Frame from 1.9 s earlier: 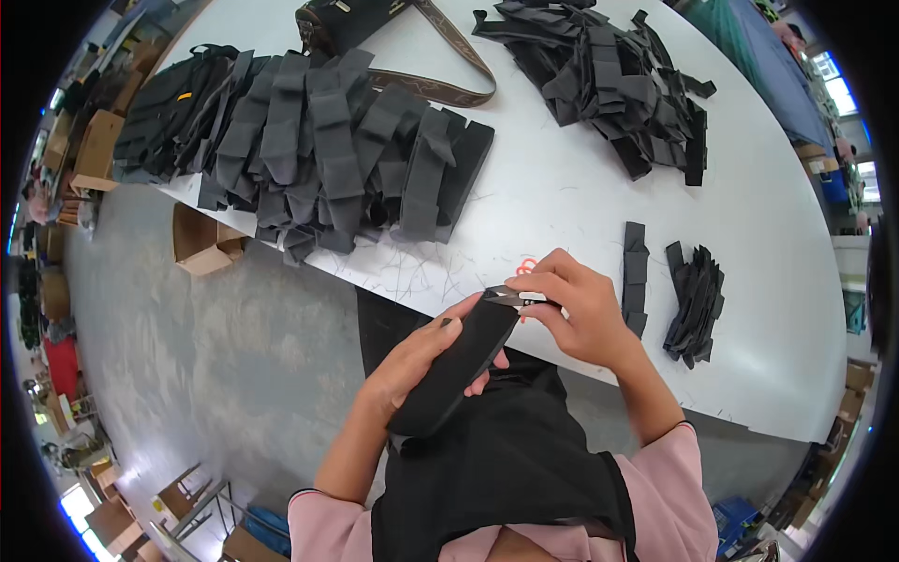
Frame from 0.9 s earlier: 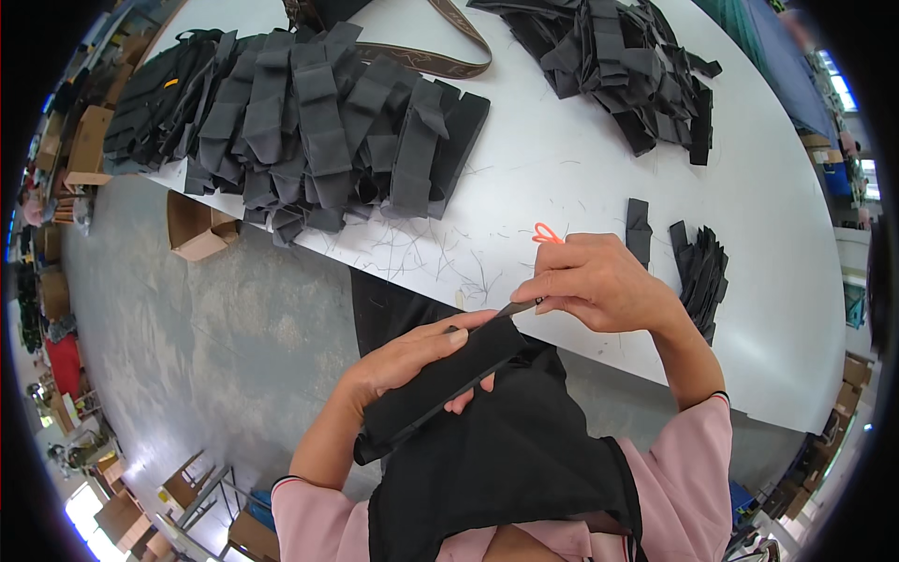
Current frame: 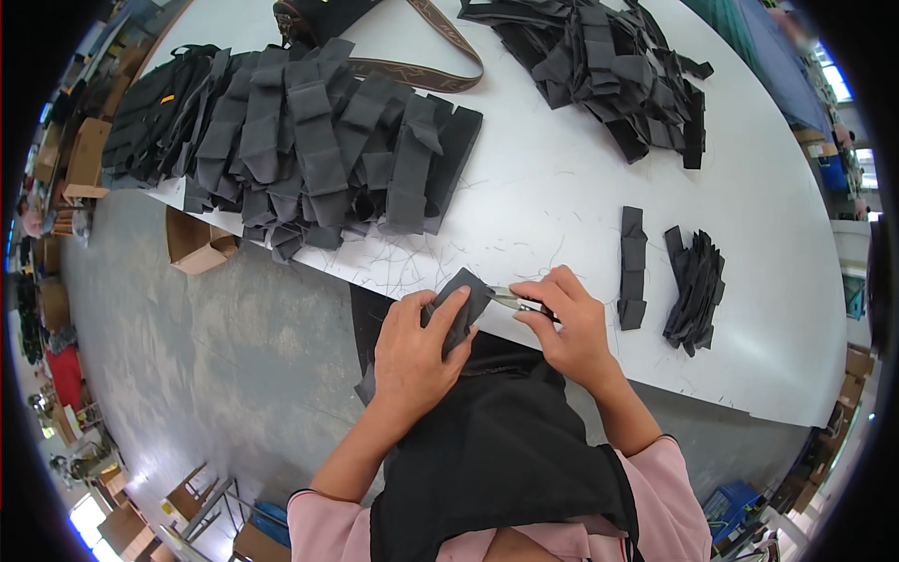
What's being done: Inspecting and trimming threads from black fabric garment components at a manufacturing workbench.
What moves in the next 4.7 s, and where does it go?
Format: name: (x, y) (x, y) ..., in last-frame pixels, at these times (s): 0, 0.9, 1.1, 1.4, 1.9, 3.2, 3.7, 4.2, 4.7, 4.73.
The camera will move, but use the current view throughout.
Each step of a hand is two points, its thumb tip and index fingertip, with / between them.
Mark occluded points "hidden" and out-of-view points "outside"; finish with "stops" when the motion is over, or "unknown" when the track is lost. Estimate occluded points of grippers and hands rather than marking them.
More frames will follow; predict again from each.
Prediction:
black fabric strip with sewn loops: (428, 334) (439, 330) (444, 333) (443, 336) (449, 338) (455, 347) (450, 336) stops
thread snips with orange loop: (524, 303) (506, 298) (486, 313) (496, 313) (473, 319) (482, 361) (513, 314) (499, 309) (507, 314) (507, 314)
left hand: (466, 331)/(461, 290) (449, 315)/(448, 304) (457, 320)/(455, 305) (457, 324)/(455, 308) (472, 330)/(464, 313) (460, 336)/(459, 324) (459, 347)/(452, 314) (459, 349)/(454, 314) stops
right hand: (526, 312)/(520, 292) (501, 301)/(510, 275) (489, 321)/(488, 298) (490, 319)/(489, 300) (482, 322)/(475, 303) (474, 351)/(469, 343) (504, 319)/(511, 296) stops

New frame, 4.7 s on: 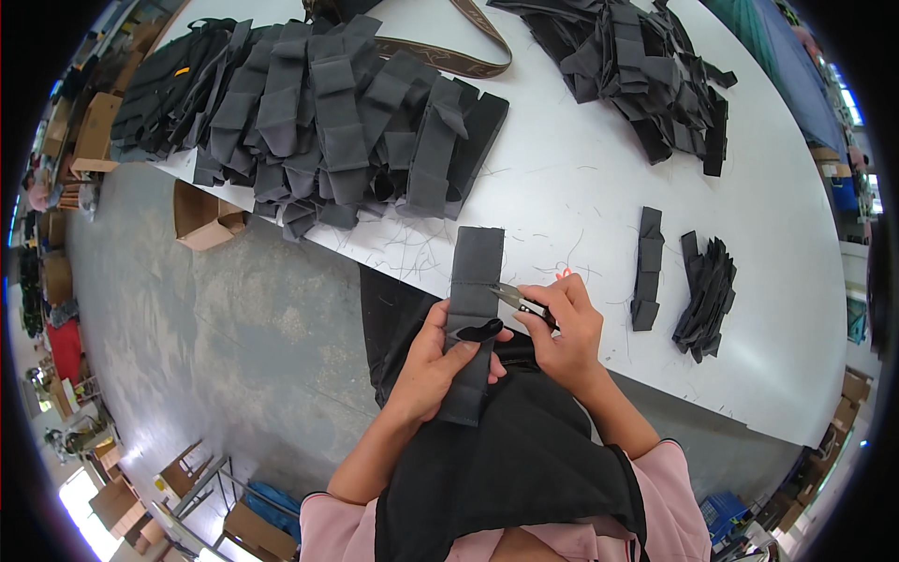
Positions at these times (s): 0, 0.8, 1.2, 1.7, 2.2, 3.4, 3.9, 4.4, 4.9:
black fabric strip with sewn loops: (471, 326) (471, 329) (474, 331) (473, 331) (449, 299) (451, 319) (458, 334) (460, 342) (460, 347)
thread snips with orange loop: (527, 305) (526, 312) (505, 308) (502, 306) (499, 331) (478, 334) stops
left hand: (478, 340)/(476, 305) (478, 341)/(467, 287) (479, 347)/(467, 289) (477, 345)/(465, 292) (445, 309)/(457, 284) (449, 329)/(460, 310) (461, 350)/(474, 324) (462, 359)/(478, 330) (463, 362)/(480, 330)
right hand: (524, 310)/(528, 292) (525, 313)/(528, 296) (511, 315)/(508, 289) (505, 313)/(501, 290) (507, 345)/(503, 321) (495, 343)/(485, 321) (492, 347)/(475, 327) stops

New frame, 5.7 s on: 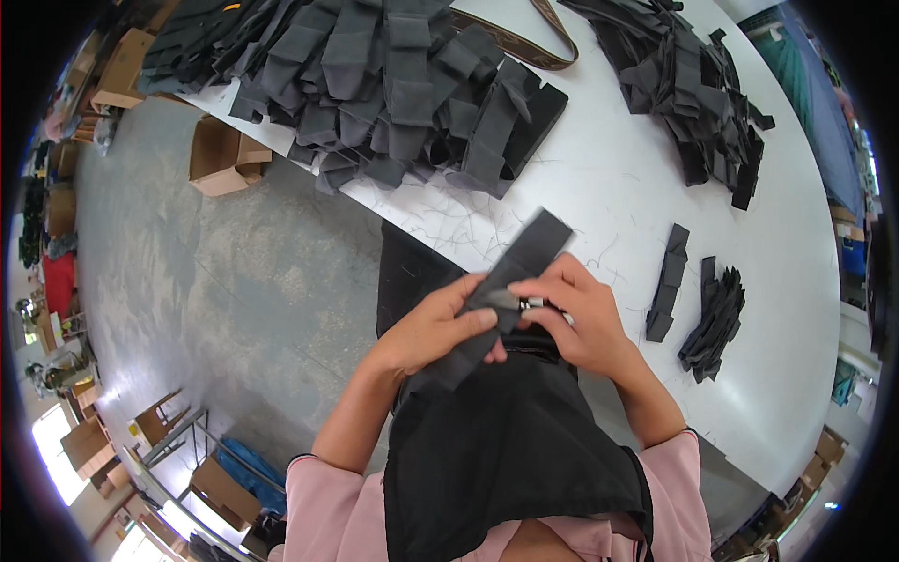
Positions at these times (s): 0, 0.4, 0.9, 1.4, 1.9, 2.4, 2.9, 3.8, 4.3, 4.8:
black fabric strip with sewn loops: (494, 301) (465, 233) (471, 232) (474, 229) (472, 229) (469, 231) (464, 228) (483, 227) (453, 227) (460, 234)
thread snips with orange loop: (525, 303) (530, 342) (524, 335) (503, 338) (502, 337) (531, 341) (527, 303) (513, 303) (530, 329) (520, 311)
left hand: (496, 316)/(511, 288) (464, 223)/(473, 217) (465, 218)/(479, 215) (466, 215)/(480, 216) (463, 218)/(478, 216) (458, 220)/(482, 213) (455, 215)/(477, 205) (473, 224)/(488, 212) (453, 213)/(461, 208) (462, 224)/(470, 218)
right hand: (534, 310)/(522, 289) (532, 350)/(527, 327) (531, 345)/(527, 324) (513, 347)/(511, 326) (512, 348)/(509, 324) (531, 348)/(528, 326) (510, 319)/(525, 290) (510, 323)/(510, 295) (517, 340)/(523, 310) (524, 322)/(526, 299)

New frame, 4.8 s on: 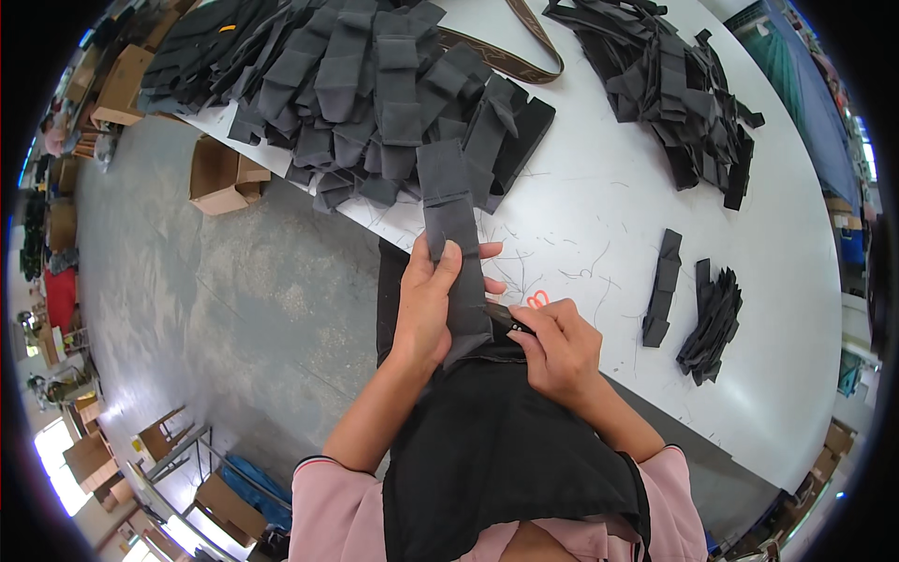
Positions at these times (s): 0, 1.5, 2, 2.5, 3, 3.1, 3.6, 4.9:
black fabric strip with sewn loops: (454, 249) (453, 258) (479, 258) (476, 246) (478, 241) (471, 241) (484, 247) (483, 250)
thread snips with orange loop: (514, 322) (473, 378) (522, 339) (550, 364) (521, 304) (525, 294) (534, 281) (538, 318)
left hand: (454, 239)/(463, 232) (453, 233)/(452, 219) (480, 241)/(465, 213) (480, 233)/(454, 203) (479, 233)/(454, 202) (478, 240)/(442, 202) (499, 327)/(500, 262) (495, 321)/(484, 239)
right hand: (518, 333)/(519, 309) (486, 359)/(468, 354) (517, 330)/(495, 314) (523, 364)/(527, 367) (497, 303)/(501, 306) (496, 298)/(501, 305) (509, 284)/(517, 300) (546, 327)/(546, 306)

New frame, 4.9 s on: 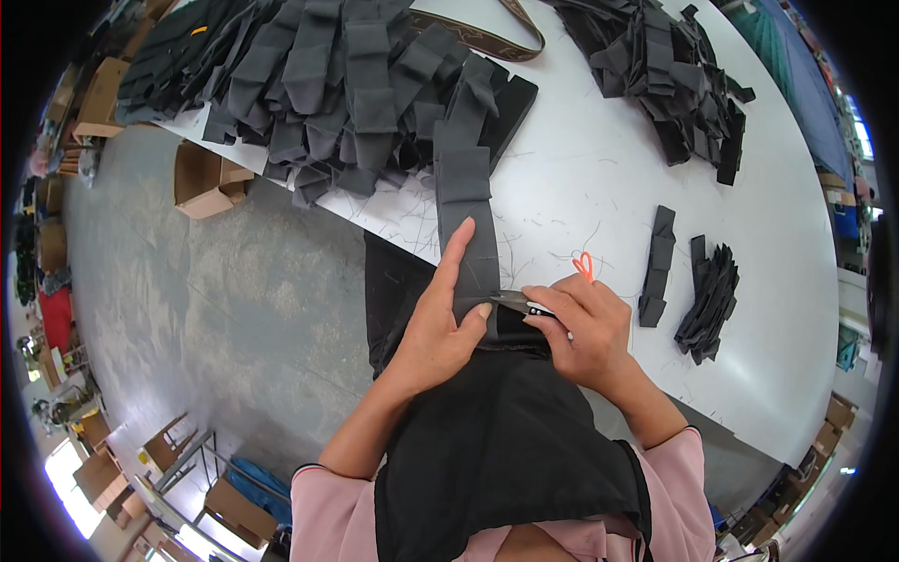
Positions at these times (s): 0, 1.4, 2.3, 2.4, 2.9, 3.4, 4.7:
black fabric strip with sewn loops: (466, 236) (478, 274) (465, 309) (458, 314) (461, 310) (462, 310) (483, 271)
thread snips with orange loop: (528, 305) (521, 288) (530, 242) (535, 274) (526, 299) (534, 301) (553, 294)
left hand: (483, 310)/(466, 224) (473, 287)/(474, 259) (482, 302)/(469, 288) (470, 294)/(465, 279) (475, 298)/(472, 281) (479, 307)/(472, 288) (442, 253)/(453, 235)
right hand: (537, 314)/(536, 292) (496, 277)/(512, 227) (506, 252)/(507, 240) (520, 284)/(526, 257) (525, 308)/(525, 284) (523, 310)/(528, 286) (520, 310)/(519, 306)

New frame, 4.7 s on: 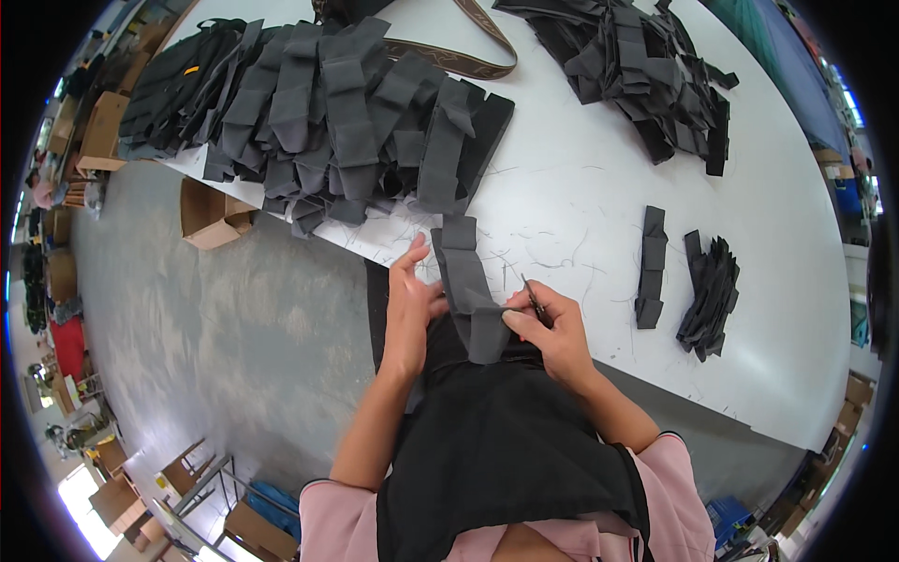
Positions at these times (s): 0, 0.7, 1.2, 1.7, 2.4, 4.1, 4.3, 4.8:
black fabric strip with sewn loops: (468, 288) (467, 299) (471, 304) (474, 304) (472, 311) (479, 314) (480, 319) (478, 323)
thread snips with orange loop: (537, 305) (521, 314) (509, 316) (515, 313) (503, 317) (534, 316) (518, 325) (530, 320)
left hand: (426, 274)/(438, 256) (463, 309)/(459, 310) (466, 308)/(467, 311) (470, 309)/(471, 310) (475, 321)/(466, 316) (479, 321)/(472, 325) (480, 321)/(470, 329) (478, 321)/(468, 334)
right hand: (505, 323)/(505, 318) (519, 321)/(524, 299) (510, 323)/(513, 302) (516, 323)/(520, 302) (511, 327)/(508, 301) (526, 324)/(526, 302) (525, 333)/(522, 313) (529, 330)/(530, 309)

